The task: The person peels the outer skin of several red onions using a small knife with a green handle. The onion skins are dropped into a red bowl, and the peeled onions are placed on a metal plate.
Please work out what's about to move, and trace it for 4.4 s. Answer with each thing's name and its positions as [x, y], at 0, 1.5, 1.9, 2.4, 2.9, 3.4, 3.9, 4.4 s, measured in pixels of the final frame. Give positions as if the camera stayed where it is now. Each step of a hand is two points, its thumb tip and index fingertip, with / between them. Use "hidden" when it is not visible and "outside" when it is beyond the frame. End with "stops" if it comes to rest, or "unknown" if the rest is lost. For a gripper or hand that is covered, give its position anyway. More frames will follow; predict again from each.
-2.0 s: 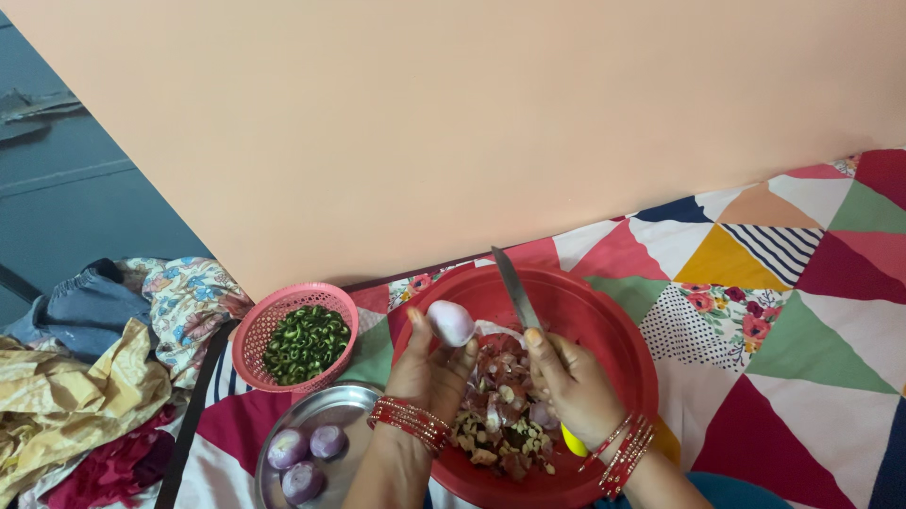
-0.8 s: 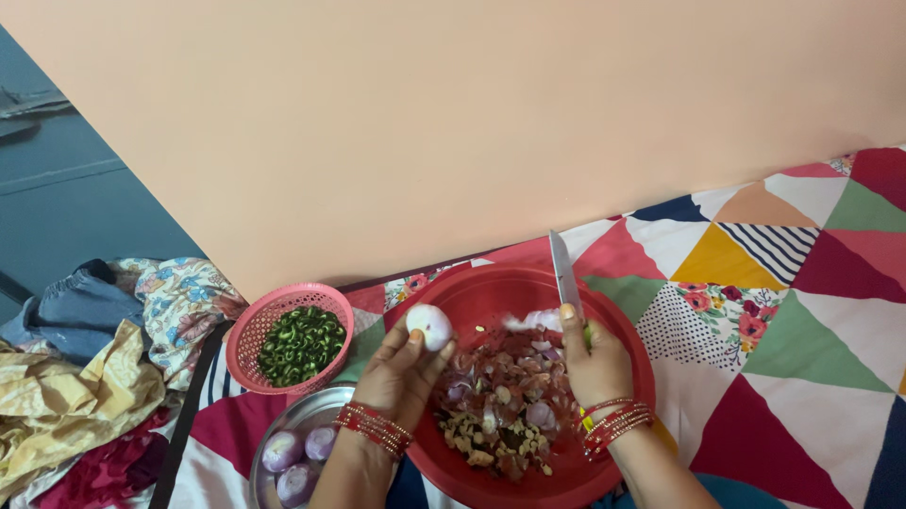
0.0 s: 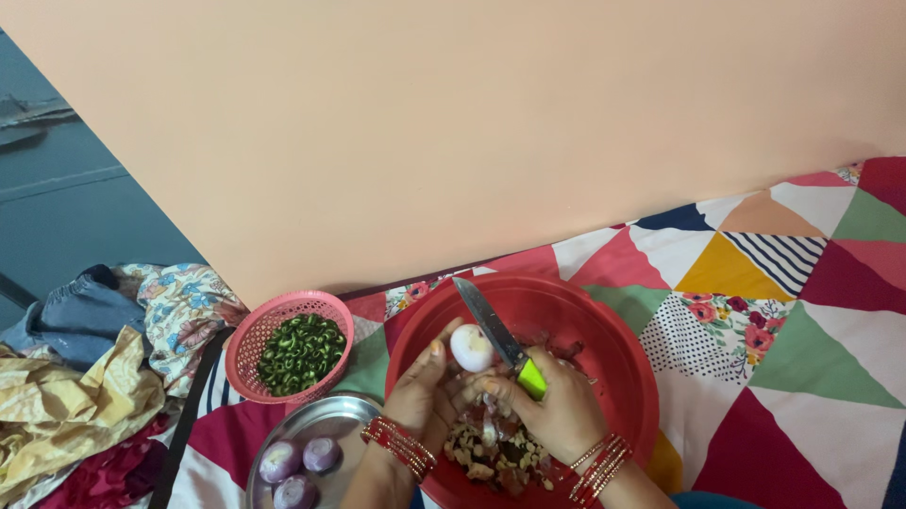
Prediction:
small knife with green handle: [515, 359] [512, 367] [508, 374] [515, 365] [549, 345] [536, 355] [530, 354] [519, 361]
pale peeled onion: [471, 348] [481, 355] [481, 352] [487, 354] [465, 346] [470, 345] [497, 362] [487, 363]
left hand: [439, 344]/[460, 325] [474, 366]/[487, 327] [475, 366]/[486, 329] [493, 370]/[490, 326] [455, 366]/[457, 319] [459, 366]/[462, 316] [485, 368]/[500, 334] [466, 349]/[492, 356]
right hand: [488, 384]/[510, 366] [486, 380]/[509, 387] [491, 380]/[504, 395] [508, 354]/[512, 401] [522, 359]/[551, 352] [522, 365]/[537, 364] [517, 356]/[520, 374] [502, 367]/[526, 365]

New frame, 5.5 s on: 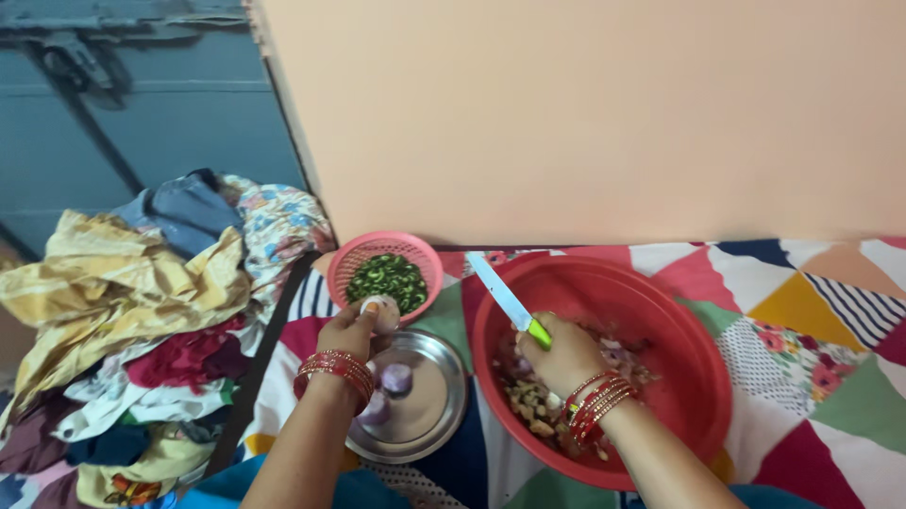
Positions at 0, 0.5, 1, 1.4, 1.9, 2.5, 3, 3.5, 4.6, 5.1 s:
small knife with green handle: [524, 320] [447, 351] [435, 348] [488, 331] [631, 333] [651, 330] [636, 327] [632, 327] stops
pale peeled onion: [379, 312] [396, 346] [412, 377] [424, 400] stops
left hand: [372, 307]/[376, 304] [400, 352]/[399, 353] [401, 366]/[402, 357] [407, 340]/[405, 336] [511, 347]/[517, 340] [582, 389]/[582, 367] [578, 334]/[577, 327] [573, 345]/[572, 319] [591, 322]/[593, 306] [602, 322]/[608, 299]
right hand: [521, 340]/[528, 335] [443, 365]/[451, 360] [431, 363]/[445, 348] [481, 346]/[490, 337] [617, 343]/[625, 343] [641, 333]/[643, 333] [628, 332]/[633, 333] [621, 332]/[624, 336] [610, 338]/[617, 316] [613, 329]/[620, 327]

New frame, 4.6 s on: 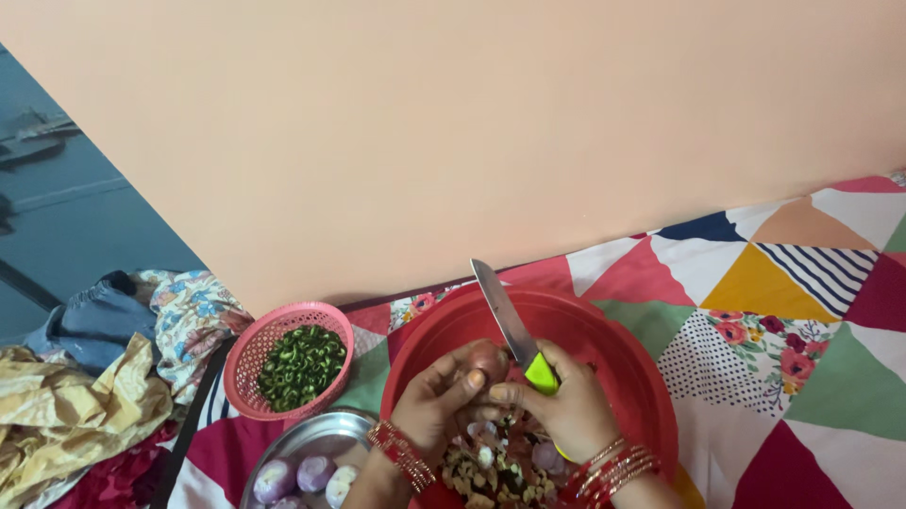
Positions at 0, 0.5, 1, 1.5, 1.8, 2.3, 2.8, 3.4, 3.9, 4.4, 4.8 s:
small knife with green handle: [527, 356] [526, 358] [524, 365] [541, 356] [527, 359] [536, 356] [528, 357] [522, 379] [535, 356] [550, 359] [547, 354]
small red onion: [484, 363] [491, 360] [489, 361] [498, 365] [487, 360] [474, 346] [493, 365] [473, 343] [505, 356] [525, 360] [493, 351]
left hand: [477, 373]/[488, 345] [478, 376]/[494, 337] [484, 380]/[492, 341] [486, 357]/[490, 362] [467, 355]/[476, 350] [452, 348]/[468, 323] [470, 357]/[496, 342] [447, 342]/[463, 330] [471, 358]/[479, 350] [481, 383]/[485, 342] [484, 364]/[487, 326]
right hand: [500, 390]/[511, 355] [498, 379]/[520, 367] [500, 371]/[510, 373] [520, 353]/[538, 366] [506, 366]/[536, 363] [507, 381]/[523, 355] [513, 367]/[515, 362] [506, 393]/[517, 400] [508, 372]/[510, 352] [514, 377]/[525, 359] [544, 346]/[531, 366]

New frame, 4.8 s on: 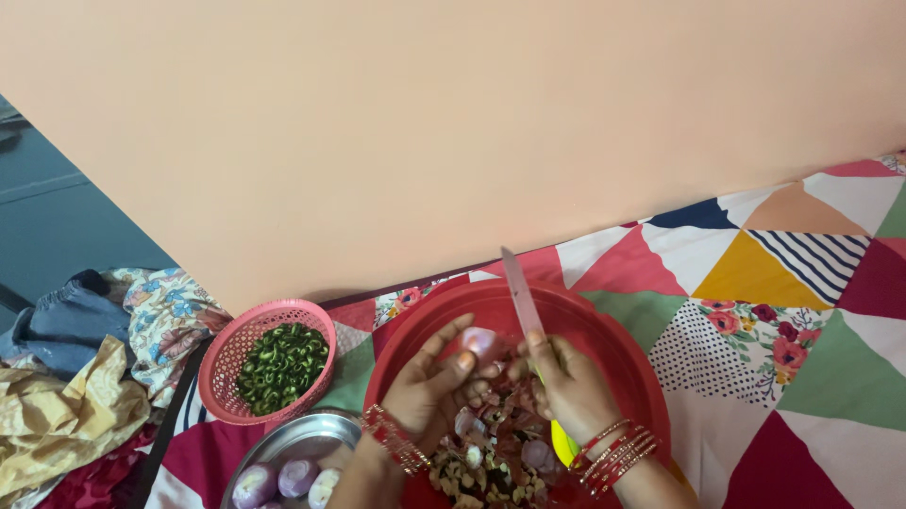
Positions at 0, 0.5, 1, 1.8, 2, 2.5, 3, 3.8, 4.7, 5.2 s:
small knife with green handle: [537, 346] [515, 354] [516, 358] [524, 355] [522, 350] [520, 343] [543, 336] [512, 354] stops
small red onion: [480, 344] [479, 358] [481, 359] [440, 336] [448, 338] [485, 351] [446, 342] [476, 359] [448, 328] [472, 350]
left hand: [469, 358]/[474, 318] [452, 355]/[487, 342] [458, 355]/[489, 341] [421, 334]/[440, 320] [422, 342]/[449, 328] [462, 364]/[477, 337] [426, 345]/[447, 330] [455, 366]/[478, 334] [426, 330]/[446, 312] [448, 346]/[474, 324]
right hand: [534, 338]/[520, 359] [509, 355]/[503, 380] [506, 359]/[497, 376] [504, 357]/[513, 367] [513, 346]/[520, 378] [486, 375]/[504, 351] [512, 353]/[519, 341] [499, 361]/[502, 366] [506, 352]/[503, 356] [497, 358]/[504, 355]

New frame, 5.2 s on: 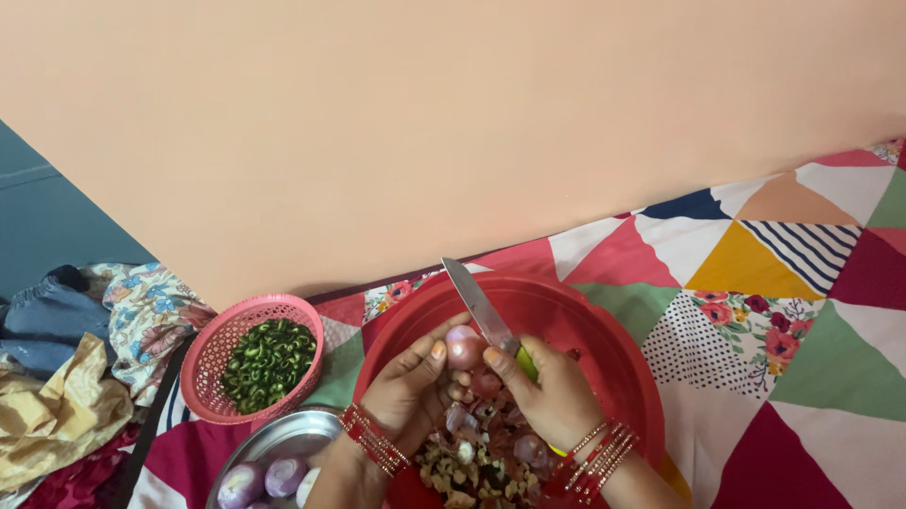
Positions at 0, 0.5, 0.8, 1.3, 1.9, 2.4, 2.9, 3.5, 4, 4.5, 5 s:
small knife with green handle: [511, 349] [507, 350] [515, 354] [509, 348] [506, 353] [509, 346] [483, 377] [515, 345] [506, 348] [524, 346] [511, 346]
small red onion: [464, 346] [466, 345] [447, 331] [473, 350] [454, 333] [472, 346] [450, 326] [466, 341] [466, 338] [453, 331] [475, 341]
left hand: [440, 343]/[466, 320] [448, 344]/[472, 319] [427, 335]/[440, 307] [452, 346]/[479, 326] [431, 335]/[451, 311] [453, 348]/[476, 325] [428, 330]/[443, 307] [450, 341]/[464, 314] [451, 333]/[463, 319] [430, 331]/[448, 308] [450, 332]/[481, 325]
right hand: [490, 355]/[497, 351] [491, 352]/[493, 359] [494, 370]/[509, 354] [493, 352]/[499, 359] [483, 366]/[506, 361] [494, 346]/[492, 355] [468, 387]/[475, 382] [491, 351]/[507, 345] [491, 351]/[484, 358] [495, 354]/[516, 361] [495, 346]/[489, 370]

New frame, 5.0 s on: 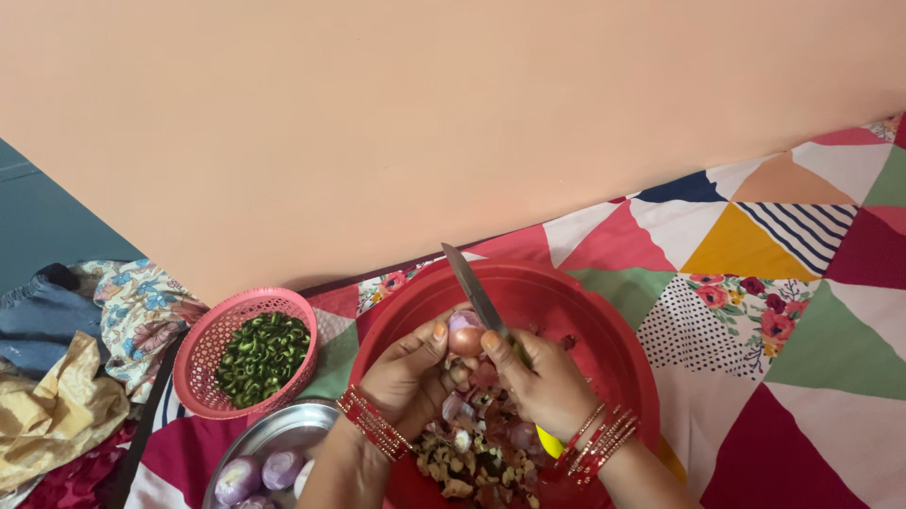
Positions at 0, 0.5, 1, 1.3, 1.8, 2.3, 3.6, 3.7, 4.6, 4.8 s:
small knife with green handle: [503, 338] [480, 365] [506, 339] [503, 331] [510, 337] [524, 323] [499, 332] [521, 320] [504, 333] [503, 334]
small red onion: [466, 334] [446, 315] [448, 330] [468, 335] [469, 331] [450, 319] [451, 328] [445, 326] [463, 333] [469, 337]
left hand: [440, 326]/[472, 317] [427, 321]/[442, 304] [421, 319]/[452, 316] [442, 322]/[473, 326] [443, 324]/[473, 327] [425, 309]/[442, 315] [425, 315]/[453, 316] [416, 313]/[442, 306] [456, 349]/[468, 314] [470, 351]/[484, 319]
right hand: [487, 338]/[482, 362] [453, 371]/[470, 360] [487, 346]/[490, 347] [491, 337]/[484, 343] [490, 339]/[501, 345] [506, 326]/[504, 334] [490, 334]/[471, 340] [512, 322]/[494, 334] [478, 349]/[488, 351] [481, 346]/[483, 339]

